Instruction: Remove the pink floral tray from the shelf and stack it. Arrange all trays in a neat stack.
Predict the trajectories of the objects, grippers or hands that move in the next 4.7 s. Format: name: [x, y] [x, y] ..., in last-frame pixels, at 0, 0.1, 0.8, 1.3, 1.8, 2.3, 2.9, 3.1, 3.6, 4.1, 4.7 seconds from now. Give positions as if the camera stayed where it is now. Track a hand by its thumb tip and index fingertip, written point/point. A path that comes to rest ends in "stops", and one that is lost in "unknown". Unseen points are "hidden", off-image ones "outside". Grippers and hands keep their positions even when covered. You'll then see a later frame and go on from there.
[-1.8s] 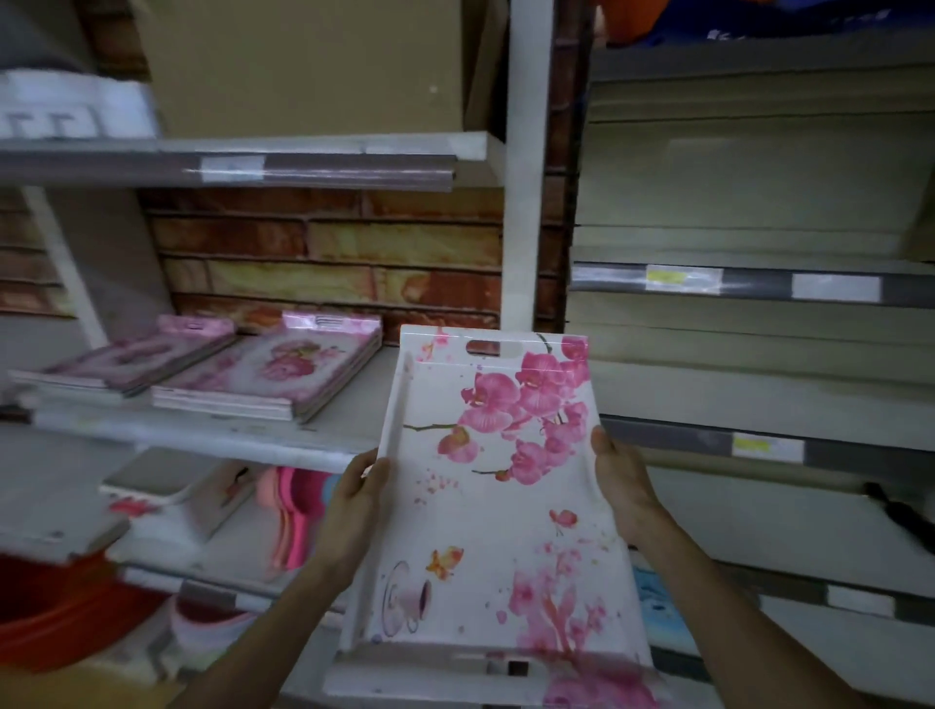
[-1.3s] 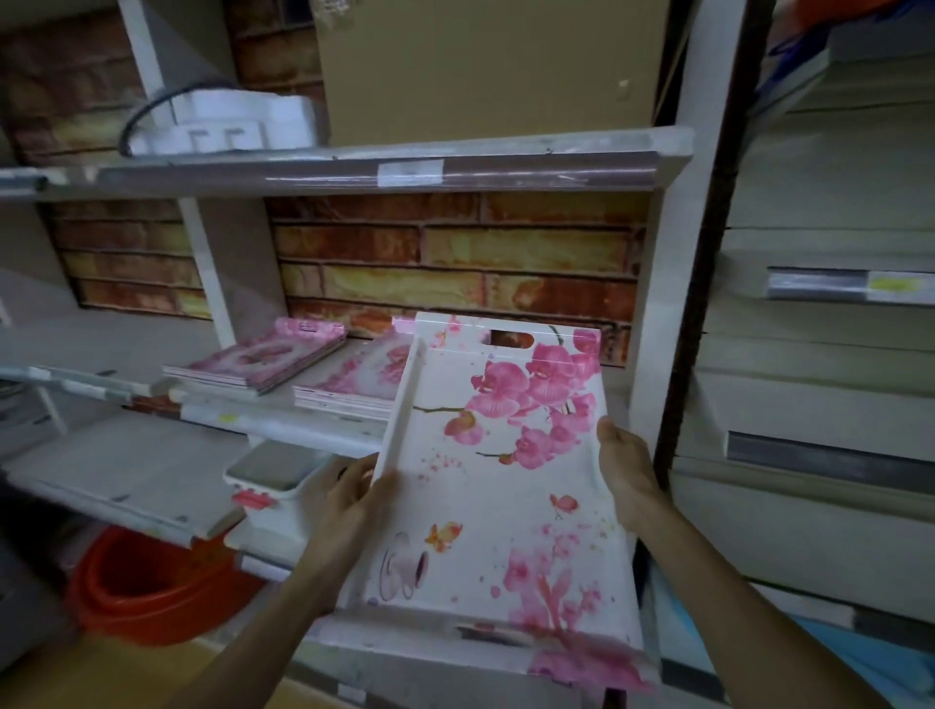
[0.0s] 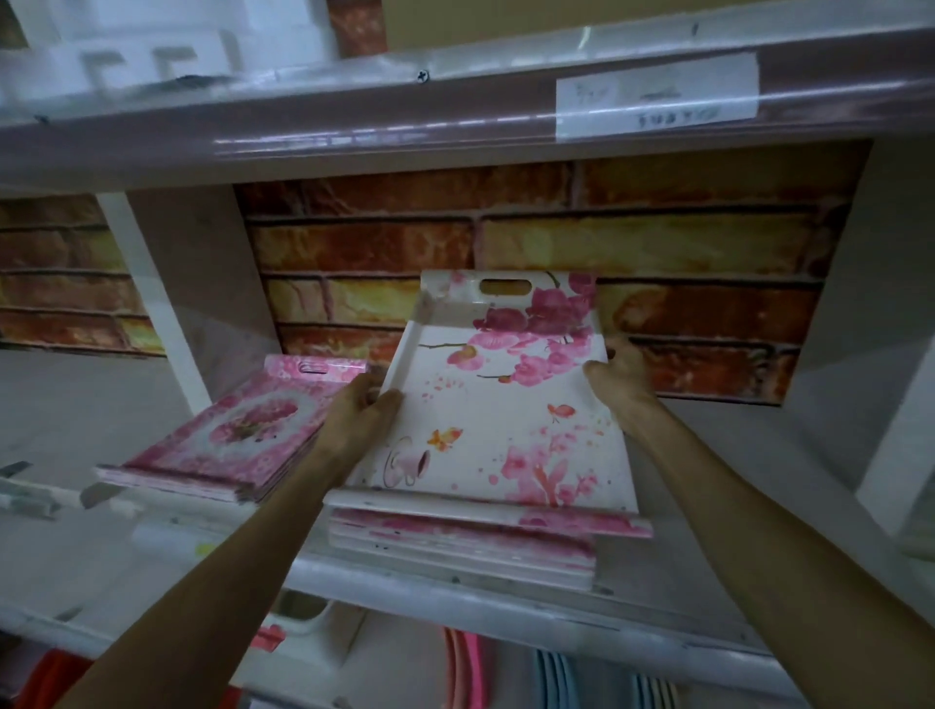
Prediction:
white tray with pink orchids: [494, 402] [492, 407] [486, 445] [490, 458] [478, 445] stops
stack of pink floral trays: [248, 428] [248, 428] [248, 428] [248, 428] [248, 428] [254, 424] [242, 405] [260, 404] [256, 399] [368, 392] [483, 409]
left hand: [397, 390]/[395, 381] [396, 393]/[397, 386] [395, 432]/[397, 430] [381, 423]/[387, 419] [267, 420]/[282, 418] [209, 502]/[220, 480] [201, 441]/[212, 434] [204, 435]/[216, 423] [190, 433]/[212, 420] [247, 351]/[254, 340] [407, 373]/[404, 391]
right hand: [592, 366]/[582, 351] [587, 372]/[576, 359] [580, 418]/[563, 416] [572, 412]/[576, 398] [463, 411]/[453, 408] [315, 428]/[307, 427] [286, 393]/[296, 417] [291, 397]/[290, 405] [298, 384]/[289, 381] [401, 363]/[388, 364] [540, 373]/[534, 377]

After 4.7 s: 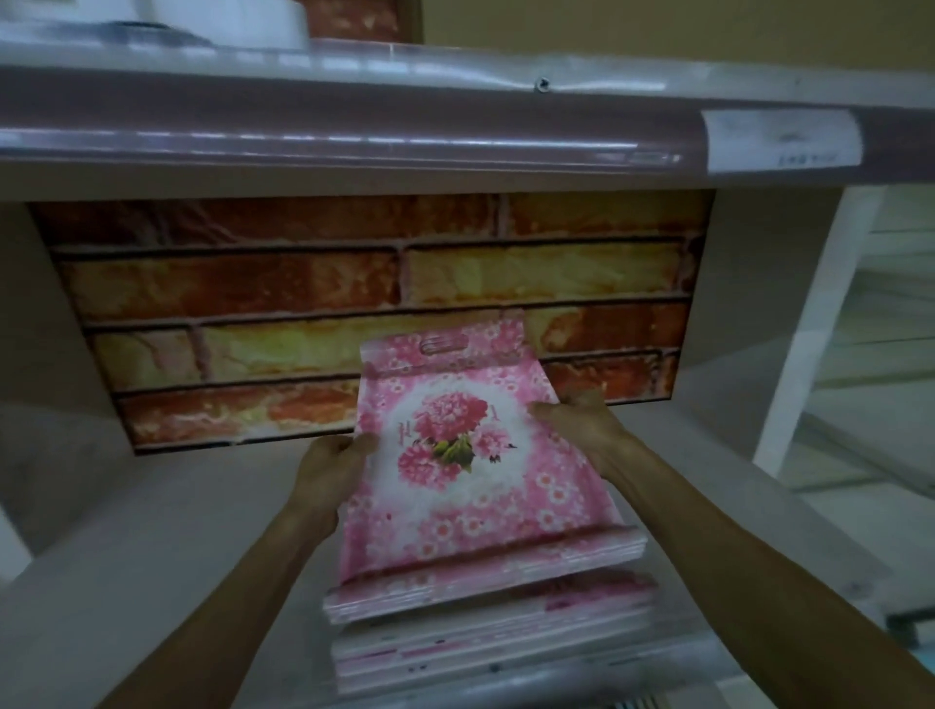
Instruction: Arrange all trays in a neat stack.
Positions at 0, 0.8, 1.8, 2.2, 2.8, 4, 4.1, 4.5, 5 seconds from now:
white tray with pink orchids: [526, 607] [526, 607] [526, 607] [526, 607] [521, 579] outside outside hidden hidden
stack of pink floral trays: [456, 456] [452, 485] [454, 494] [454, 494] [456, 473] outside outside hidden hidden
stack of large white-edged floral trays: [494, 651] [494, 651] [494, 651] [494, 651] [473, 622] hidden hidden hidden hidden
left hand: [375, 435]/[374, 457] [368, 461]/[357, 491] unknown
right hand: [532, 407]/[533, 413] [531, 439]/[543, 453] [572, 451]/[565, 444] unknown

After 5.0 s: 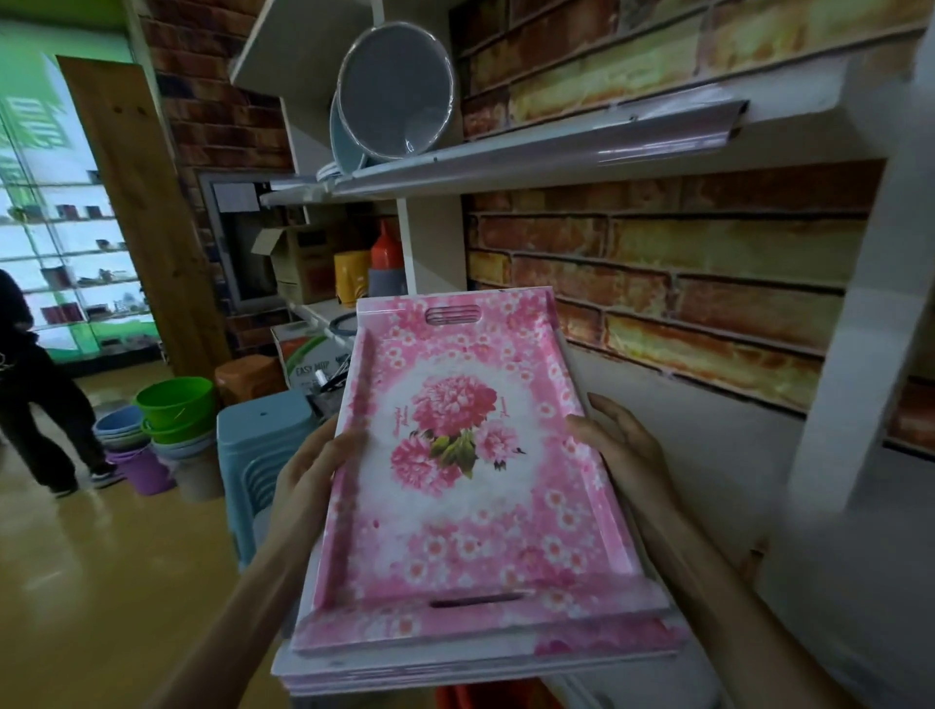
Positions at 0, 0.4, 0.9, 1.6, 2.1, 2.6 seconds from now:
white tray with pink orchids: [504, 648] [526, 535] [565, 510] [605, 485] [614, 477] [592, 431]
stack of pink floral trays: [459, 456] [512, 403] [596, 388] [625, 393] [623, 387] [604, 370]
stack of large white-edged floral trays: [482, 674] [511, 555] [550, 519] [589, 483] [585, 481] [575, 440]
left hand: [365, 435]/[369, 415] [444, 369]/[447, 362] [540, 348]/[550, 343] [578, 355]/[586, 353] [577, 352]/[584, 356] [507, 365]/[518, 367]
right hand: [565, 418]/[583, 392] [595, 379]/[620, 366] [662, 381]/[703, 385] [693, 395]/[728, 407] [692, 389]/[720, 406] [672, 416]/[682, 426]

